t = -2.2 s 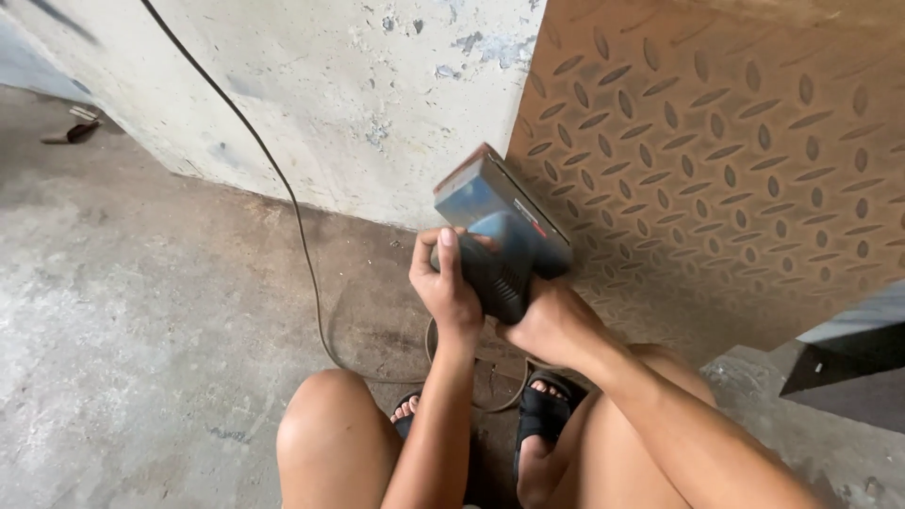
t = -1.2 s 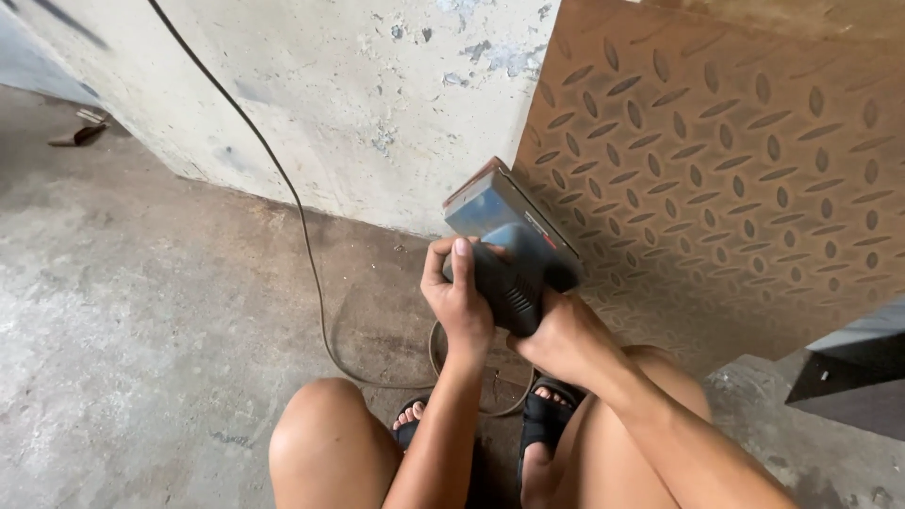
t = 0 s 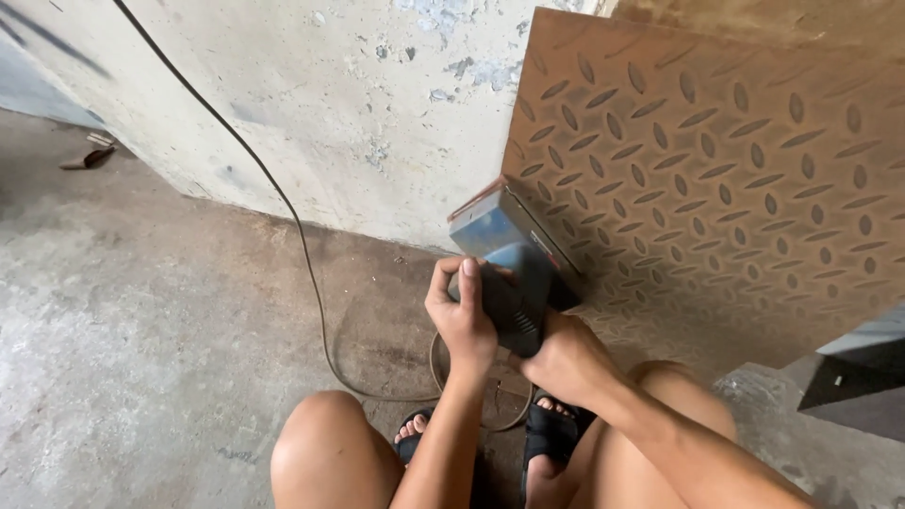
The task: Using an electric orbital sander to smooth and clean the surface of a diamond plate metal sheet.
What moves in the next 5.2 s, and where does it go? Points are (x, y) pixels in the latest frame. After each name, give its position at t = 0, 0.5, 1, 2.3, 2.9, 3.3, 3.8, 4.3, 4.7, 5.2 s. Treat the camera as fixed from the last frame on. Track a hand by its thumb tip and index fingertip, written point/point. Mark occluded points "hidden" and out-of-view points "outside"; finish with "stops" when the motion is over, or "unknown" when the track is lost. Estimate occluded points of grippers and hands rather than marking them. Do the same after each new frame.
blue corded orbital sander: (515, 269) (535, 266) (554, 265) (529, 236) (528, 247) (531, 247) (528, 235) (536, 247) stops
left hand: (472, 258)/(486, 265) (470, 266)/(490, 265) (486, 276)/(510, 276) (461, 259)/(488, 240) (465, 271)/(486, 258) (468, 266)/(489, 253) (469, 256)/(489, 242) (470, 265)/(491, 252) (476, 271)/(492, 258) (481, 262)/(499, 247)
right hand: (502, 358)/(526, 342) (546, 346)/(566, 330) (589, 344)/(626, 322) (596, 315)/(629, 259) (595, 326)/(626, 274) (597, 321)/(623, 267) (583, 314)/(621, 278) (584, 326)/(619, 278) (584, 329)/(618, 277) (589, 326)/(627, 283)

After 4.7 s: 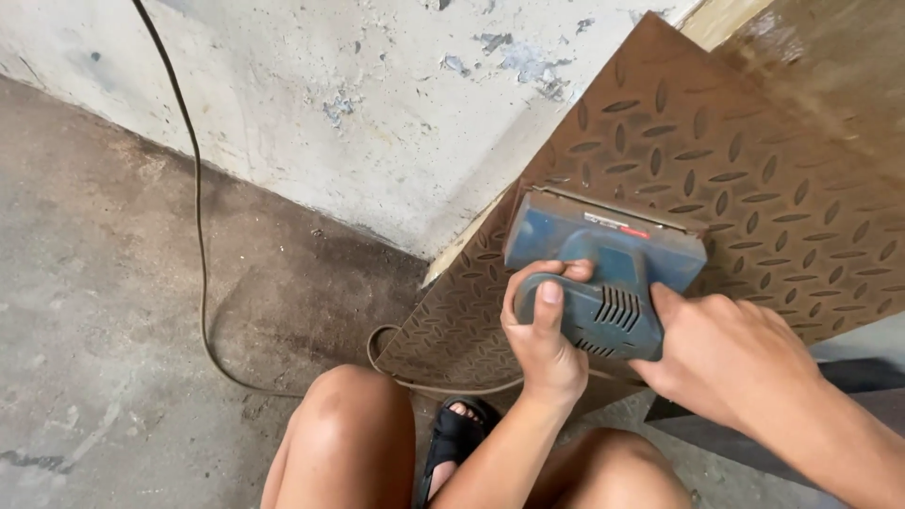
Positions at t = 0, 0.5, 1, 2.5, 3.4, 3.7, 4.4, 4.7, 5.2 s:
blue corded orbital sander: (602, 273) (611, 268) (571, 303) (551, 321) (539, 303) (522, 314) (511, 324) (502, 323) (514, 329)
left hand: (555, 284)/(559, 270) (572, 277)/(576, 260) (514, 307)/(536, 302) (487, 321)/(511, 318) (495, 296)/(516, 292) (452, 316)/(491, 312) (446, 323)/(483, 320) (436, 325)/(472, 324) (470, 332)/(501, 336)
right hand: (631, 362)/(663, 312) (641, 360)/(675, 320) (586, 388)/(623, 360) (553, 404)/(593, 372) (538, 382)/(577, 358) (524, 392)/(556, 370) (509, 397)/(540, 378) (498, 400)/(527, 380) (506, 403)/(539, 383)

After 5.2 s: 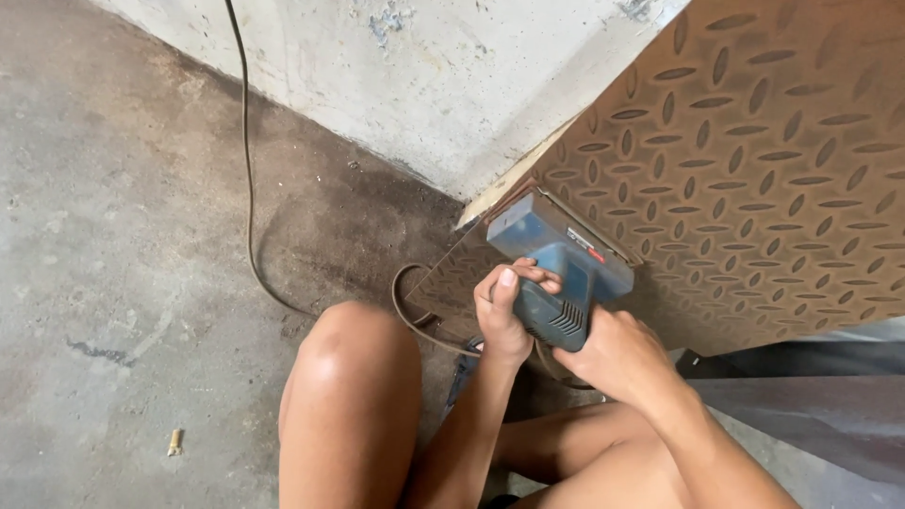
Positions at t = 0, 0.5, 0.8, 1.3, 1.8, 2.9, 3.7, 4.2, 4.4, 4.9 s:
blue corded orbital sander: (559, 270) (545, 272) (547, 275) (551, 270) (552, 267) (562, 260) (601, 252) (631, 251) (656, 244) (761, 219)
left hand: (511, 269)/(543, 277) (478, 273)/(523, 281) (488, 273)/(526, 285) (493, 267)/(528, 279) (495, 263)/(526, 274) (492, 256)/(526, 263) (534, 240)/(554, 243) (542, 238)/(576, 238) (581, 225)/(615, 230) (797, 179)/(783, 213)
right hand: (544, 343)/(578, 327) (529, 351)/(556, 332) (529, 355)/(556, 336) (529, 353)/(561, 338) (530, 351)/(564, 333) (557, 346)/(586, 314) (605, 344)/(620, 314) (617, 340)/(652, 312) (628, 333)/(660, 311) (665, 309)/(672, 300)

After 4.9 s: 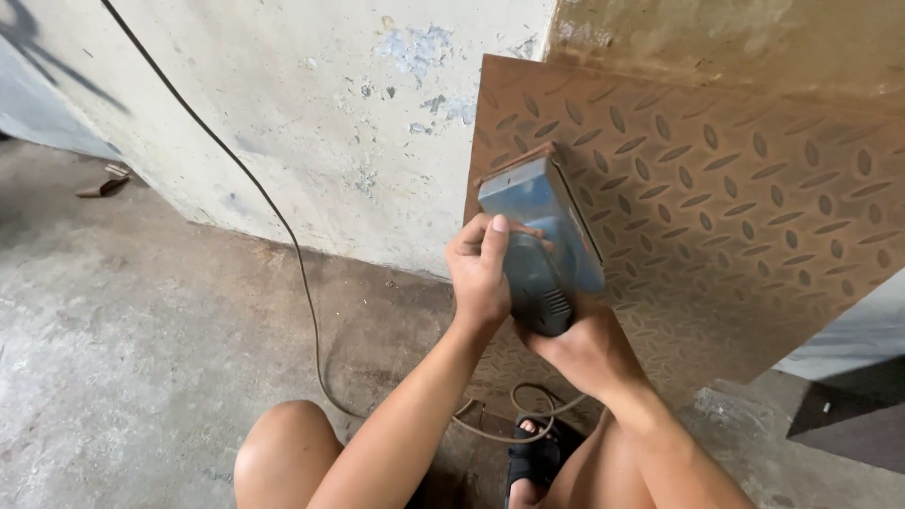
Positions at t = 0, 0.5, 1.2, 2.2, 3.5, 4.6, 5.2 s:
blue corded orbital sander: (539, 243) (633, 225) (660, 234) (578, 194) (548, 205) (574, 199) (567, 199)
left hand: (508, 216)/(531, 236) (659, 172)/(666, 188) (656, 381)/(620, 341) (586, 326)/(589, 303) (568, 335)/(567, 329) (582, 331)/(580, 324) (568, 329)/(565, 324)
right hand: (517, 328)/(536, 321) (563, 302)/(581, 340) (596, 302)/(613, 305) (529, 230)/(622, 136) (508, 235)/(578, 138) (528, 226)/(612, 127) (523, 218)/(611, 127)

